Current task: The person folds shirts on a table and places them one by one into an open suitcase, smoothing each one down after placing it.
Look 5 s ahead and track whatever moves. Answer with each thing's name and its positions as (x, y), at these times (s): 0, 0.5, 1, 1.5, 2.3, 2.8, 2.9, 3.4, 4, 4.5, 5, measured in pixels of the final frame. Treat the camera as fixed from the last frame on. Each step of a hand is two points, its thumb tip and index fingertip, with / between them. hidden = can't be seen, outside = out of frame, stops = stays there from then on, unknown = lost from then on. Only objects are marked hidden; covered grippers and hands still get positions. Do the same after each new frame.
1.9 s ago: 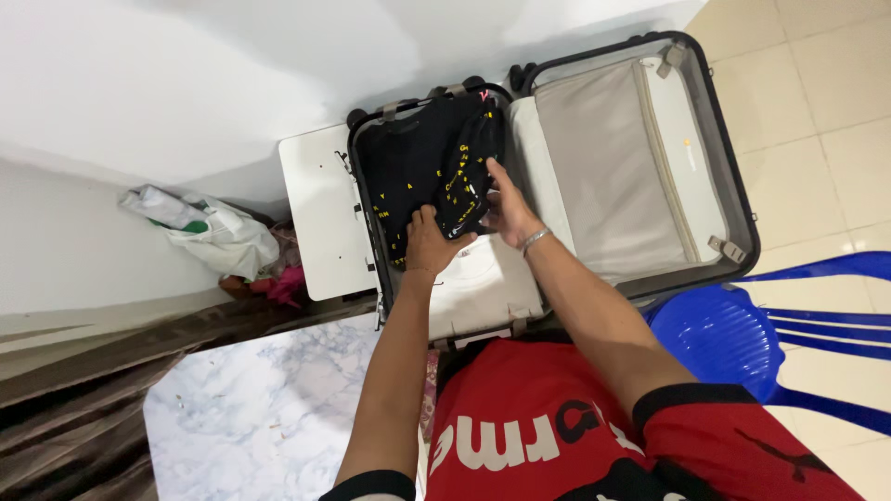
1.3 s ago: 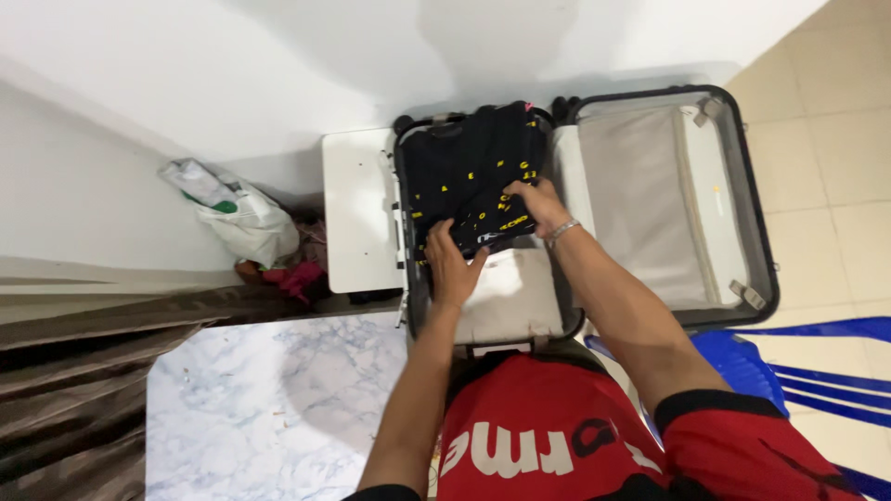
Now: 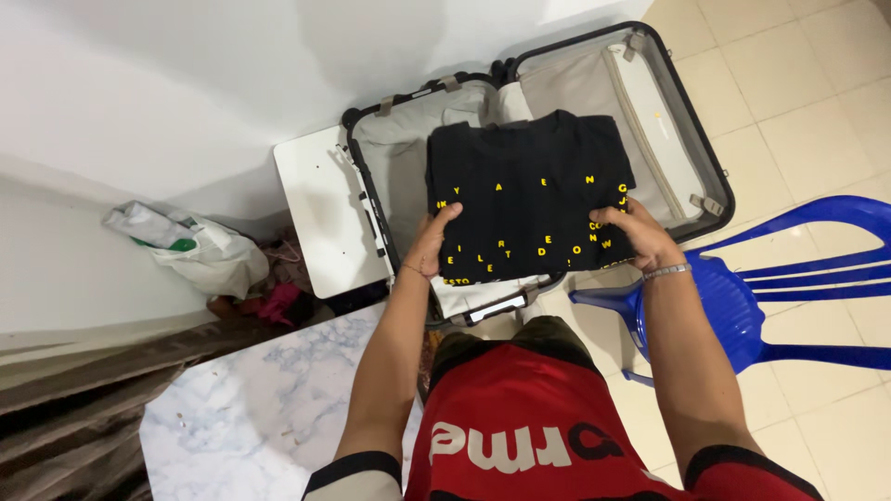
black shirt with yellow letters, bundled with a pink-print shirt: (529, 199) (502, 248) (399, 421) outside outside outside outside outside outside outside outside
left hand: (456, 208)/(461, 202) (443, 287)/(429, 261) outside/(354, 478) outside outside outside outside outside outside outside outside
right hand: (596, 214)/(591, 207) (576, 243)/(565, 229) (453, 374)/(437, 359) outside outside outside outside outside outside outside outside

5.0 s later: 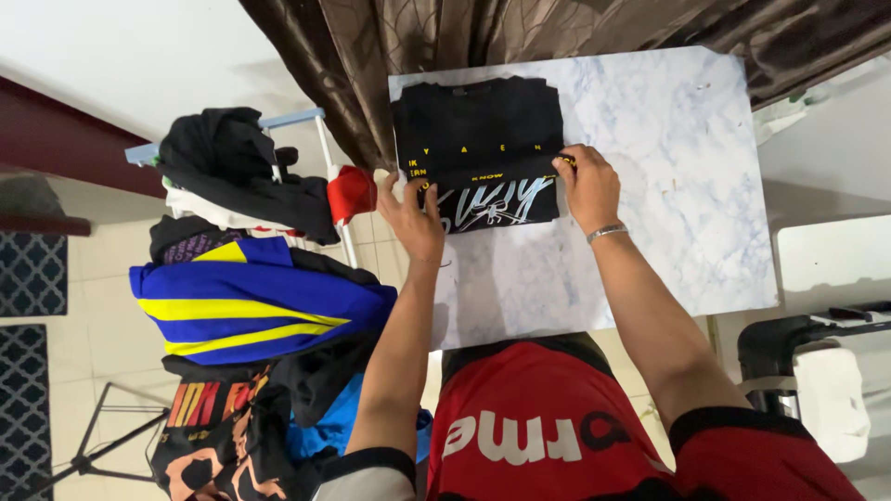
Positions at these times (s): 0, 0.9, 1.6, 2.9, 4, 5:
black shirt with yellow letters, bundled with a pink-print shirt: (477, 136) (489, 155) (491, 163) (484, 208) (551, 218) (699, 266)
left hand: (435, 190)/(425, 185) (442, 192)/(422, 182) (438, 179)/(425, 174) (444, 168)/(468, 142) (499, 173)/(477, 158) (646, 238)/(636, 224)
right hand: (554, 163)/(563, 158) (545, 192)/(549, 166) (542, 184)/(542, 145) (537, 232)/(512, 219) (621, 210)/(626, 208) (763, 299)/(773, 300)

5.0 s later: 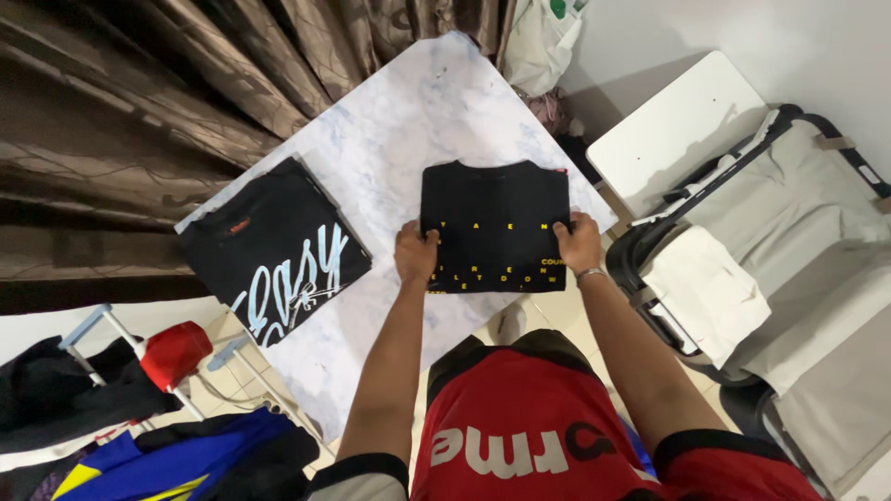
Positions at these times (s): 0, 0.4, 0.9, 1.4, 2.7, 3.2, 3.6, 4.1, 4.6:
black shirt with yellow letters, bundled with a pink-print shirt: (494, 228) (493, 228) (490, 227) (490, 227) (490, 230) (489, 242) (519, 243) (696, 318) (851, 404)
left hand: (435, 232)/(422, 224) (434, 221)/(428, 225) (423, 213)/(417, 210) (418, 191)/(415, 198) (455, 214)/(436, 190) (428, 203)/(415, 198) (462, 202)/(451, 196) (663, 234)/(667, 234) (847, 307)/(834, 311)
right hand: (556, 226)/(567, 220) (559, 218)/(565, 219) (555, 212)/(564, 204) (558, 185)/(562, 191) (522, 219)/(541, 187) (543, 210)/(561, 196) (591, 230)/(583, 223) (812, 367)/(790, 350) outside

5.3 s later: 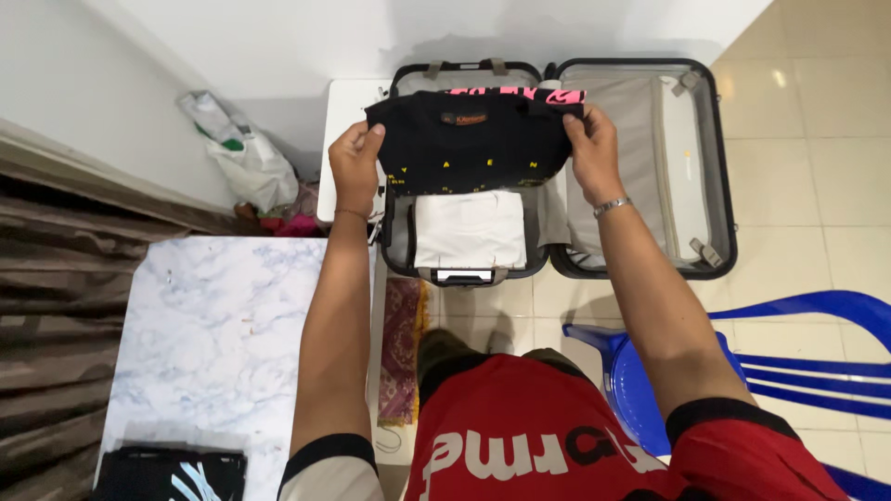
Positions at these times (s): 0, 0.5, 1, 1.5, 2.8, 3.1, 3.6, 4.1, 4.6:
black shirt with yellow letters, bundled with a pink-print shirt: (473, 145) (462, 149) (449, 171) (455, 161) (458, 156) (450, 150) (457, 155) (457, 155) (433, 150)
left hand: (382, 128)/(387, 131) (372, 126)/(370, 124) (374, 127)/(365, 128) (392, 95)/(382, 82) (419, 176)/(431, 161) (433, 152)/(436, 117) (439, 148)/(442, 111) (443, 126)/(434, 105) (460, 185)/(454, 164)
right hand: (568, 117)/(560, 116) (552, 123)/(548, 120) (520, 122)/(528, 123) (517, 95)/(536, 73) (490, 180)/(483, 156) (483, 148)/(487, 117) (490, 109)/(502, 68) (487, 180)/(493, 135) (480, 195)/(483, 181)

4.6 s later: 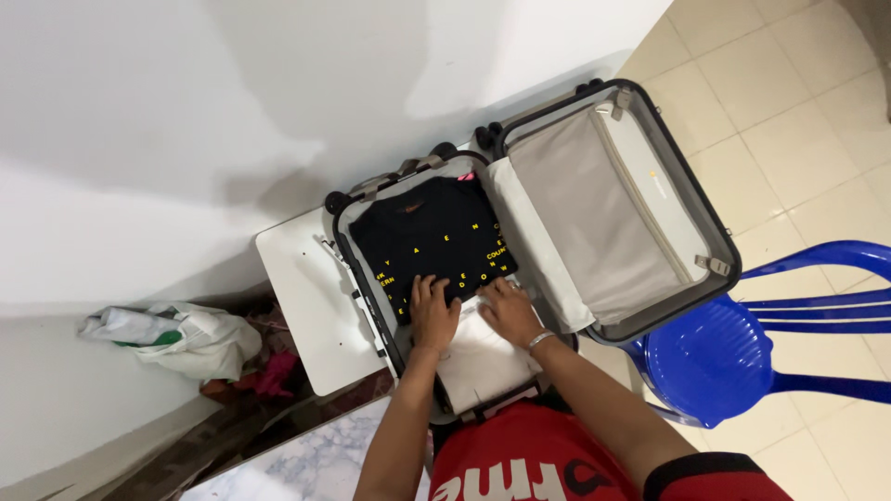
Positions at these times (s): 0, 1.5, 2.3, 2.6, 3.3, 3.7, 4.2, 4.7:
left hand: (457, 300)/(445, 279) (437, 474)/(418, 450) outside outside outside outside outside outside
right hand: (482, 309)/(480, 293) (504, 409)/(490, 402) outside outside outside outside outside outside

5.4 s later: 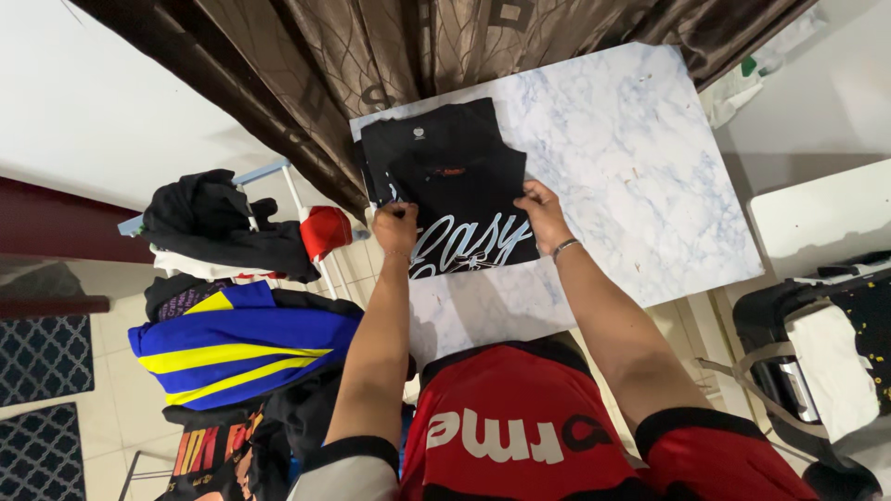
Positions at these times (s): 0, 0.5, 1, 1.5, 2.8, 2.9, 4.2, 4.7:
black shirt with light blue "Easy" script: (461, 212) (484, 210) (555, 219) (690, 258) outside outside outside outside
left hand: (412, 205)/(406, 207) (430, 204)/(424, 200) (509, 198)/(503, 193) (667, 218)/(662, 212) outside outside outside outside
right hand: (516, 200)/(516, 189) (548, 208)/(543, 196) (637, 226)/(629, 204) (795, 311)/(801, 281) outside outside outside outside

